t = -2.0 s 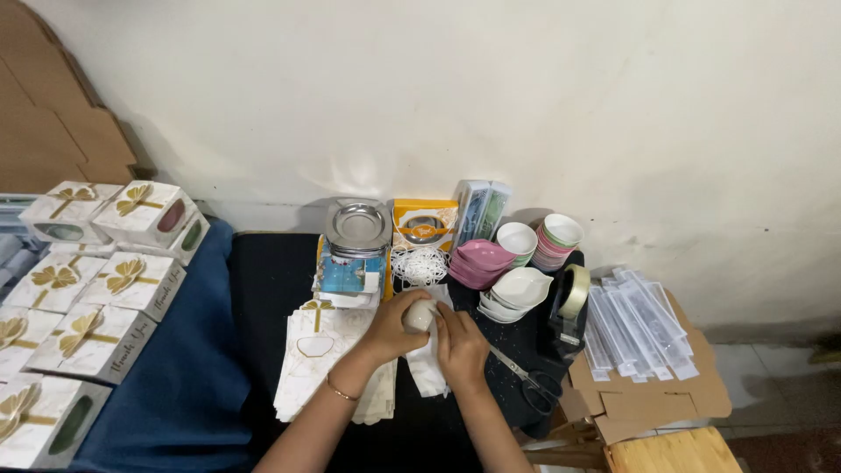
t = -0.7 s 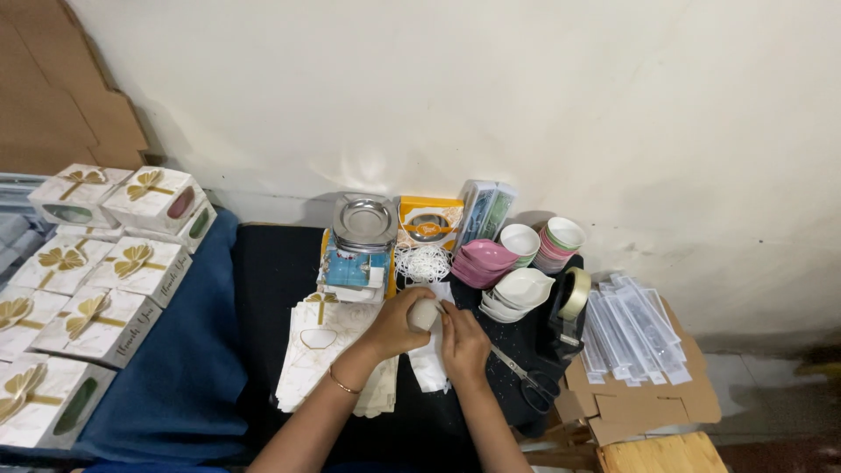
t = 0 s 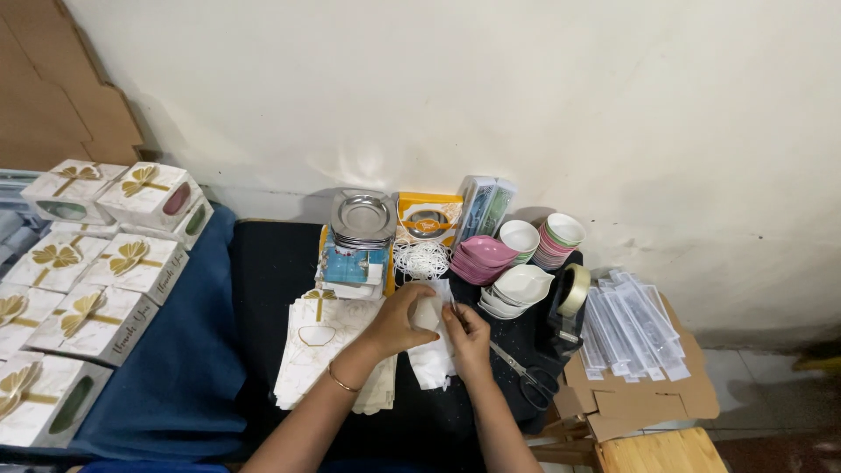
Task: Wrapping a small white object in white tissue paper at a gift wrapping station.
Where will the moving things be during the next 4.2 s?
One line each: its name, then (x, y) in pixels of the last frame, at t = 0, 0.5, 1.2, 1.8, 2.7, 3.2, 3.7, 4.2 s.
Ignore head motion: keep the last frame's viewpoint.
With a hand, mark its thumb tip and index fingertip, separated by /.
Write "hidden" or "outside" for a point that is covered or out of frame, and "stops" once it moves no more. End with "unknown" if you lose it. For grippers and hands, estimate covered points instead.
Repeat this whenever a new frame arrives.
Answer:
thin metal blade tool: (453, 306) (466, 306) (470, 308) (441, 300) stops
left hand: (435, 334)/(434, 291) (435, 332)/(437, 292) (435, 325)/(427, 295) (427, 314)/(428, 321) stops

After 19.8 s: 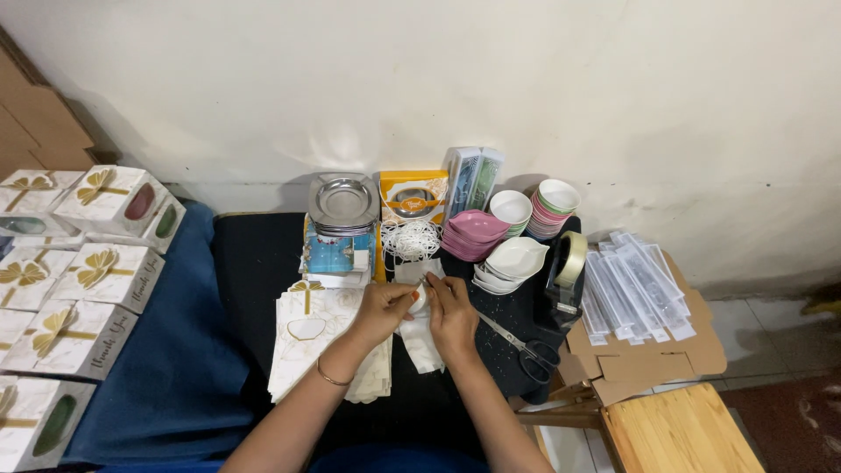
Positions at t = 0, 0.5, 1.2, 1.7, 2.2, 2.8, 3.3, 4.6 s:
thin metal blade tool: (426, 282) (432, 283) (432, 283) (429, 283) (436, 283) (445, 293) (427, 286) (449, 287)

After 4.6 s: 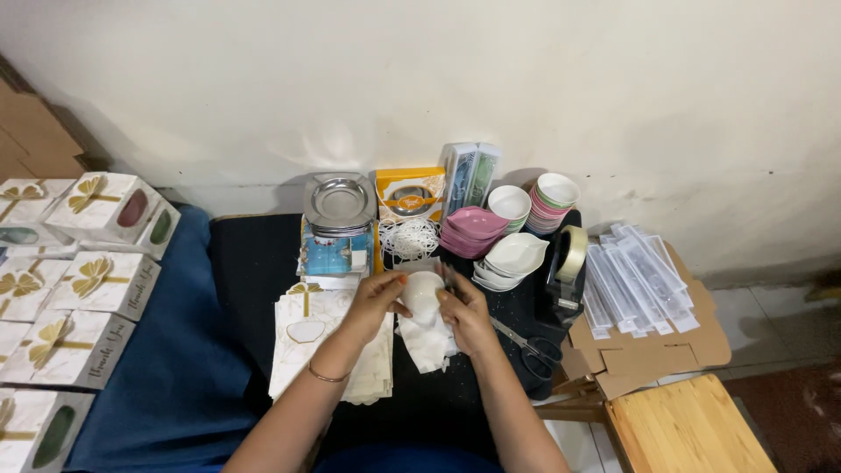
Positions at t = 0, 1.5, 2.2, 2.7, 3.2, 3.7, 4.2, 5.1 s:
left hand: (404, 280)/(412, 274) (403, 275)/(413, 261) (425, 287)/(422, 259) (426, 288)/(423, 262) (430, 295)/(427, 269) (427, 295)/(428, 273) (427, 298)/(429, 272) (430, 305)/(434, 276)
right hand: (435, 290)/(440, 262) (459, 297)/(440, 270) (443, 296)/(436, 273) (441, 294)/(436, 276) (444, 291)/(437, 277) stops

